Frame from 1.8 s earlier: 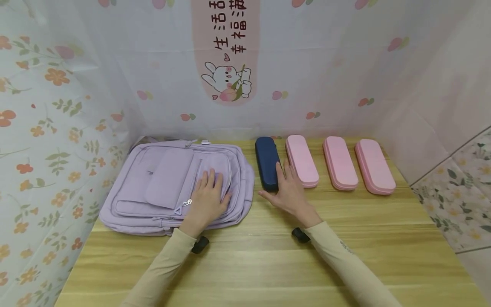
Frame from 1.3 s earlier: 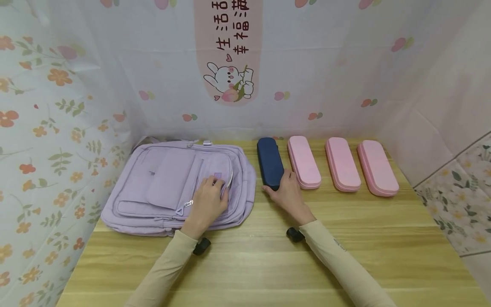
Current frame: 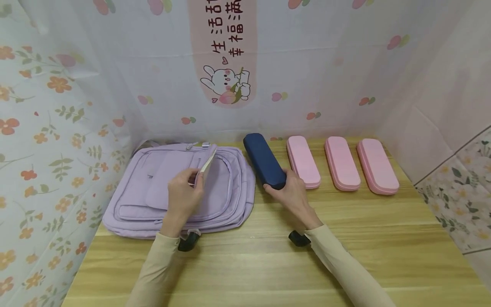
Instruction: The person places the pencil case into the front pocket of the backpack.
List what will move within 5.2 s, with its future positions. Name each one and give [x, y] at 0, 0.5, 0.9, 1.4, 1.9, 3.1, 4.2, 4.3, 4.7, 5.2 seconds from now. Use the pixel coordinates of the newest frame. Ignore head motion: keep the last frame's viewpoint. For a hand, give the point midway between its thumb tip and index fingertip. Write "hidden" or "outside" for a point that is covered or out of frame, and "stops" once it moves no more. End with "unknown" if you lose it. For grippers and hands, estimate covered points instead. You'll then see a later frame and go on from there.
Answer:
navy blue pencil case: [265, 161] [247, 169] [229, 182] [214, 196] [200, 195] [195, 193] [204, 192] stops
left hand: [203, 173] [190, 168] [187, 166] [186, 165] [180, 166] [183, 169] [188, 171] stops
right hand: [277, 178] [264, 185] [251, 194] [237, 200] [225, 195] [220, 190] [284, 167] [289, 167] [304, 170] [311, 177]

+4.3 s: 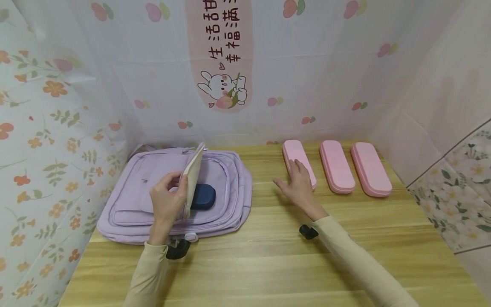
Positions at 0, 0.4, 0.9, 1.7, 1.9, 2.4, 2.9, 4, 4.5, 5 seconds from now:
pink pencil case: [299, 165] [297, 164] [298, 164] [295, 162] [291, 162] [271, 163] [243, 167] [208, 172] [202, 172] [202, 172]
right hand: [285, 170] [300, 173] [307, 179] [308, 178] [304, 178] [288, 179] [265, 179] [230, 171] [222, 172] [217, 173]

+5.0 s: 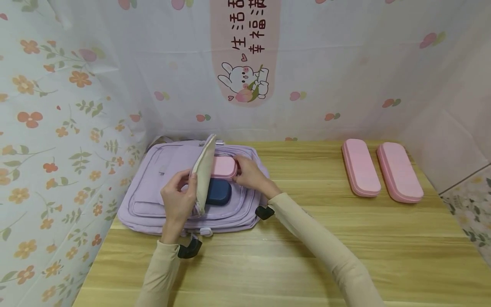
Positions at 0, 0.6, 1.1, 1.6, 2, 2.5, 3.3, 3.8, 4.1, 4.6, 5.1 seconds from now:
pink pencil case: [219, 167] [229, 170] stops
pink pencil case: [361, 168] [361, 168] [361, 168] [361, 168] [361, 168] [361, 168] [361, 166] [362, 166] [355, 162] [337, 160] [315, 161]
left hand: [196, 173] [198, 174] [202, 176] [202, 178] [203, 179] stops
right hand: [235, 168] [243, 167] [268, 163] [299, 164] [322, 165] [344, 169] [367, 183] [371, 184] [366, 183] [350, 181] [332, 182]

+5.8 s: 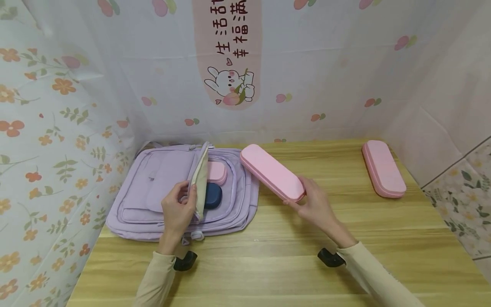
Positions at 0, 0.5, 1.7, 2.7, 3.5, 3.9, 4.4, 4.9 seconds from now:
pink pencil case: [272, 173] [252, 189] [222, 190] [211, 188] stops
left hand: [195, 185] [197, 186] [192, 173] [196, 173] [200, 176] [204, 179] stops
right hand: [293, 191] [277, 203] [253, 190] [228, 189] [230, 187] [258, 176] [296, 167] [320, 165]

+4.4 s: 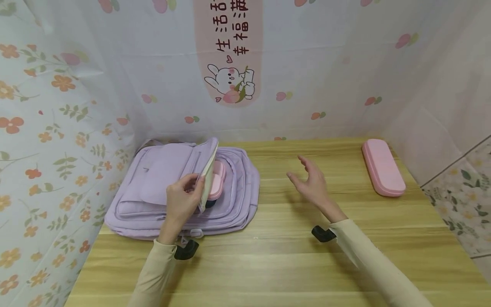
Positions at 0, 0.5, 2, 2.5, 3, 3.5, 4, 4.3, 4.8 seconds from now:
pink pencil case: [384, 167] [384, 167] [381, 165] [382, 166] [377, 164] [355, 161] [335, 162] [320, 162] [300, 163]
right hand: [296, 165] [320, 163] [389, 179] [396, 183] [392, 183] [373, 179] [354, 178] [342, 178] [323, 176]

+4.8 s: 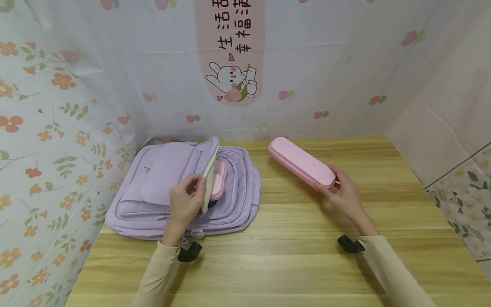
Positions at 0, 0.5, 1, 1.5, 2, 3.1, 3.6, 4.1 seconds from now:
pink pencil case: [302, 163] [278, 165] [254, 171] [242, 166] [235, 162] [224, 163] stops
right hand: [326, 177] [303, 174] [281, 176] [269, 166] [264, 163] [244, 166] [235, 166] [228, 166]

